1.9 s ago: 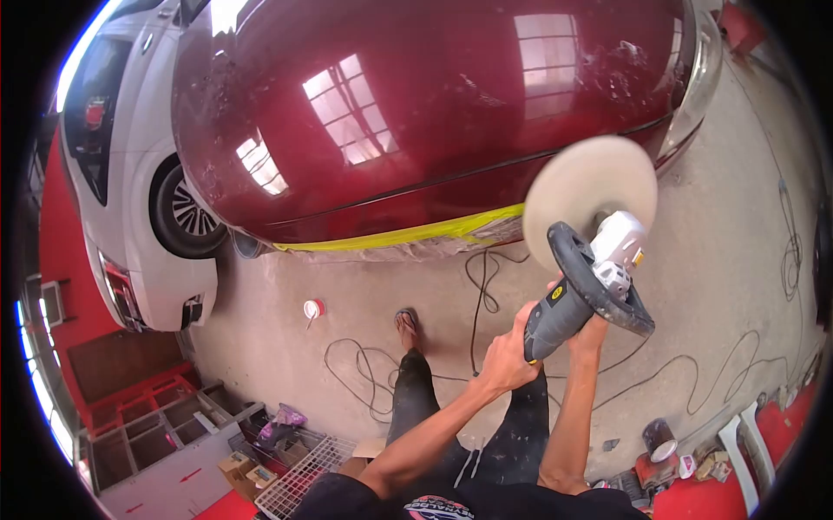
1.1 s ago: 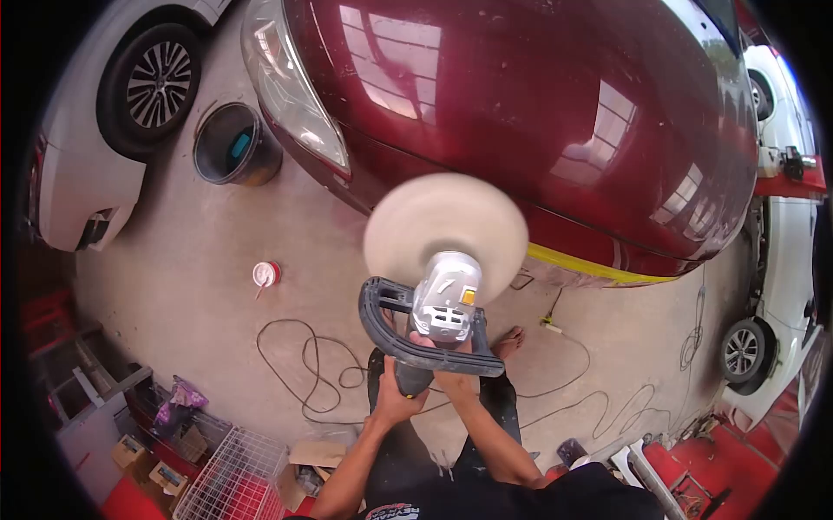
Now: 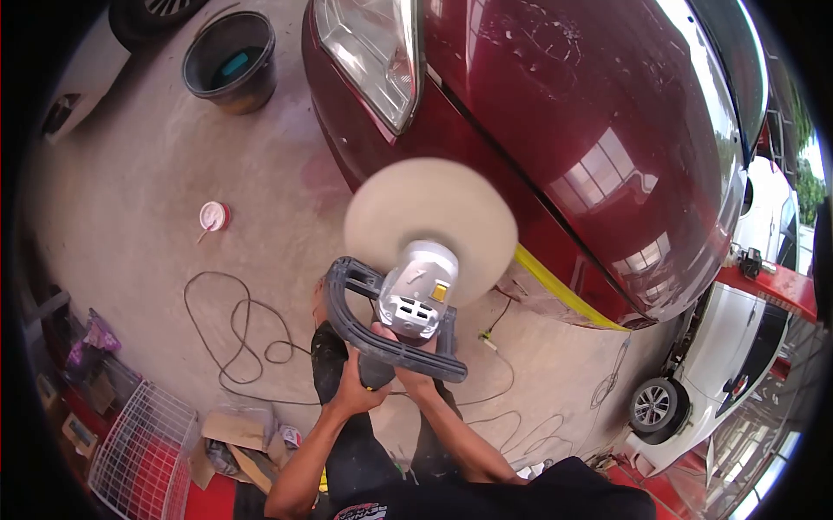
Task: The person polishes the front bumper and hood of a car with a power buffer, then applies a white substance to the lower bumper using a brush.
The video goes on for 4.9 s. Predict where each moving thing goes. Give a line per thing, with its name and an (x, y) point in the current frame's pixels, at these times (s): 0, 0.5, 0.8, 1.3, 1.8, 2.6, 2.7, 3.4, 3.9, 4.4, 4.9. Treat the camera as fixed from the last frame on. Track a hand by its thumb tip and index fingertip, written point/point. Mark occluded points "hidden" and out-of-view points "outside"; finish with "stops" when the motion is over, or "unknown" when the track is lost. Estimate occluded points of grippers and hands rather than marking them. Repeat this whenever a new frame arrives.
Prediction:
power buffer with round white pad: (416, 289) (383, 259) (346, 254) (341, 235) (303, 184) (353, 245) (372, 238) (373, 228) (472, 294) (424, 251) (488, 303)
left hand: (388, 382)/(371, 338) (373, 363)/(348, 318) (372, 361)/(340, 322) (354, 345)/(326, 306) (317, 307)/(289, 264) (379, 364)/(348, 323) (390, 362)/(355, 319) (371, 359)/(340, 312) (409, 393)/(394, 340) (382, 376)/(359, 326) (427, 402)/(414, 355)
right hand: (375, 329)/(385, 317) (344, 310)/(374, 285) (331, 299)/(353, 277) (321, 281)/(342, 260) (284, 233)/(302, 212) (333, 290)/(364, 260) (344, 285)/(379, 253) (341, 289)/(373, 262) (430, 333)/(446, 319) (385, 315)/(405, 290) (450, 351)/(460, 333)

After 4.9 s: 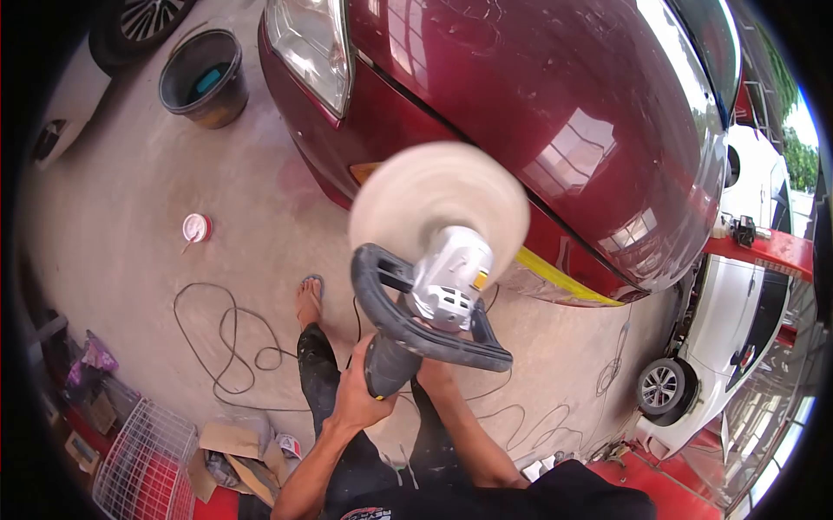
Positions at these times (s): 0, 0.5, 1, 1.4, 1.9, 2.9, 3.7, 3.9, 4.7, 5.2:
power buffer with round white pad: (446, 276) (453, 284) (408, 268) (509, 315) (492, 307) (524, 322) (540, 325) (546, 329) (579, 336) (469, 296)
left hand: (393, 384)/(373, 334) (409, 385)/(388, 341) (390, 387)/(366, 347) (455, 396)/(449, 354) (430, 390)/(422, 343) (453, 393)/(449, 351) (470, 395)/(468, 355) (472, 396)/(472, 357) (508, 401)/(509, 361) (417, 390)/(401, 345)
right hand: (411, 328)/(422, 310) (423, 334)/(435, 312) (395, 338)/(401, 317) (477, 359)/(461, 345) (444, 355)/(454, 338) (550, 383)/(548, 355) (569, 376)/(560, 375) (571, 378)/(561, 377) (602, 377)/(592, 380) (507, 357)/(503, 358)

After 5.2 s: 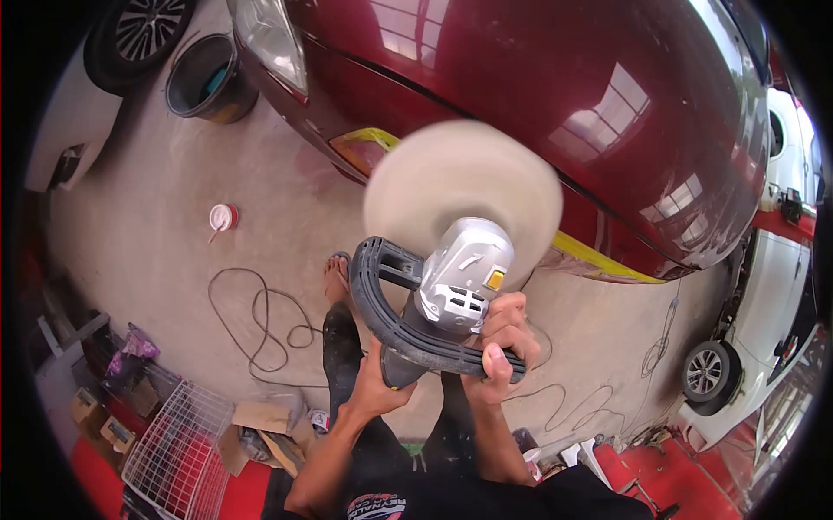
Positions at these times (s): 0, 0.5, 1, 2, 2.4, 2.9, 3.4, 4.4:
power buffer with round white pad: (462, 273) (267, 174) (429, 247) (304, 192) (417, 250) (366, 232) (576, 313) (551, 303)
left hand: (414, 376)/(395, 327) (297, 310)/(263, 262) (383, 365)/(356, 307) (316, 328)/(285, 278) (373, 358)/(354, 314) (373, 358)/(343, 316) (495, 387)/(494, 342) (474, 395)/(468, 351)
right hand: (485, 353)/(488, 351) (250, 226)/(267, 231) (439, 329)/(442, 329) (294, 254)/(313, 261) (427, 327)/(433, 324) (422, 324)/(427, 323) (604, 375)/(591, 373) (599, 373)/(585, 371)

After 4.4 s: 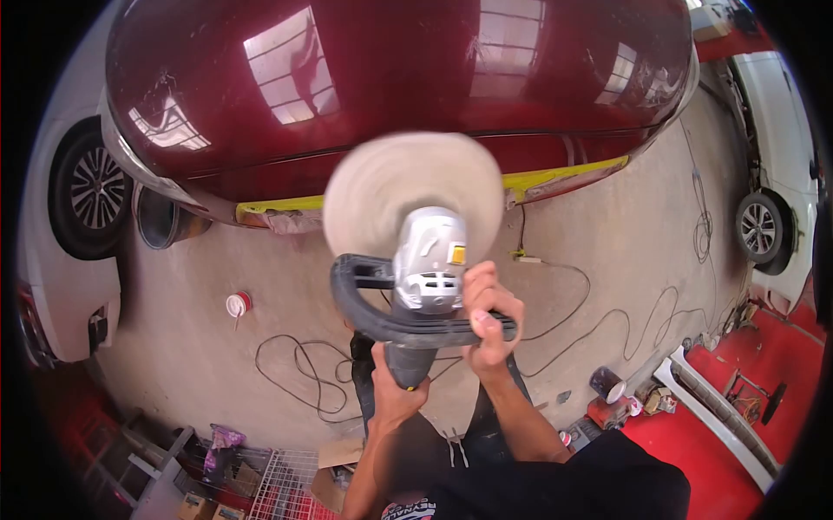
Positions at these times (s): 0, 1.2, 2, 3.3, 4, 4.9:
power buffer with round white pad: (427, 260) (549, 236) (500, 253) (392, 270) (214, 279) (594, 225)
left hand: (422, 373)/(388, 335) (508, 339)/(499, 306) (477, 357)/(467, 324) (386, 382)/(368, 354) (288, 374)/(262, 357) (572, 313)/(563, 288)
right hand: (473, 320)/(474, 320) (617, 284)/(607, 284) (572, 303)/(562, 301) (416, 332)/(423, 330) (230, 327)/(244, 329) (658, 259)/(648, 258)

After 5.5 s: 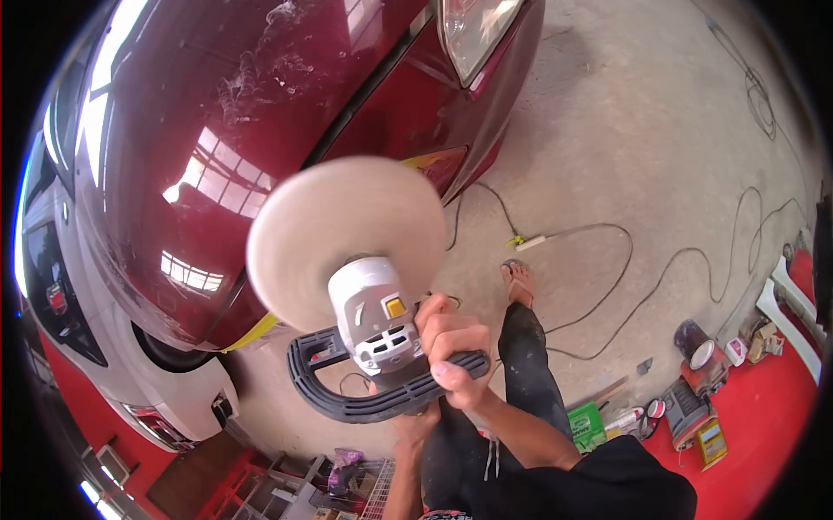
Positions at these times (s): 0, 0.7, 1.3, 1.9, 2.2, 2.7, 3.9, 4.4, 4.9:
power buffer with round white pad: (372, 313) (409, 280) (354, 341) (234, 383) (234, 382) (225, 371) (235, 352) (220, 371) (216, 378)
left hand: (438, 387)/(418, 371) (455, 375)/(420, 358) (403, 414)/(356, 388) (276, 413)/(257, 399) (273, 412)/(255, 397) (256, 393)/(242, 383) (264, 382)/(246, 373) (258, 391)/(236, 379) (257, 395)/(242, 386)
right hand: (440, 371)/(443, 363) (523, 312)/(505, 312) (378, 417)/(388, 408) (229, 415)/(236, 411) (229, 415)/(237, 412) (222, 404)/(225, 397) (249, 373)/(245, 363) (227, 397)/(222, 386) (224, 399)/(220, 389)

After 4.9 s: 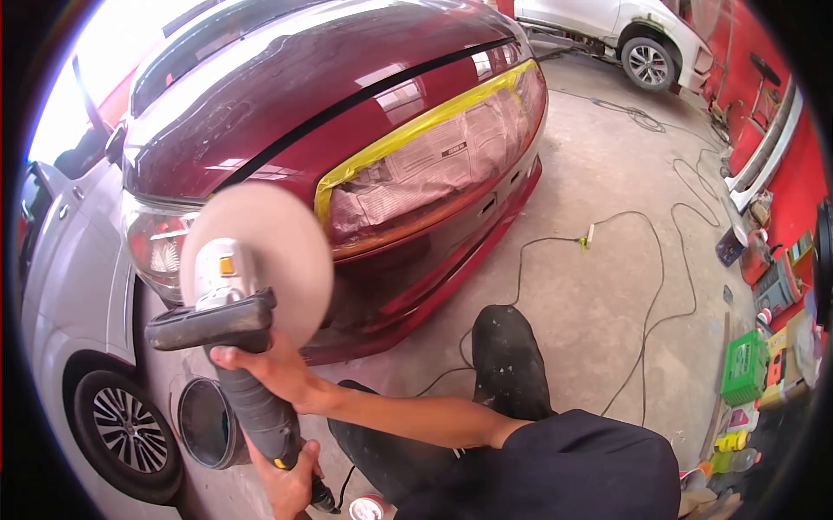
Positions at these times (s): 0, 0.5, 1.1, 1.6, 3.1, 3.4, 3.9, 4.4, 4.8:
power buffer with round white pad: (232, 291) (233, 300) (189, 304) (271, 319) (299, 321) (308, 379) (359, 359) (366, 358) (317, 386)
left hand: (308, 443)/(263, 417) (309, 450)/(255, 414) (274, 452)/(229, 422) (342, 451)/(297, 424) (350, 443)/(306, 409) (365, 474)/(325, 451) (379, 461)/(336, 429) (377, 456)/(335, 425) (349, 472)/(303, 445)
right hand: (216, 355)/(215, 339) (211, 342)/(216, 337) (172, 333)/(178, 339) (267, 389)/(262, 356) (299, 383)/(289, 370) (320, 437)/(312, 419) (364, 407)/(341, 409) (373, 397)/(349, 392) (333, 422)/(320, 416)

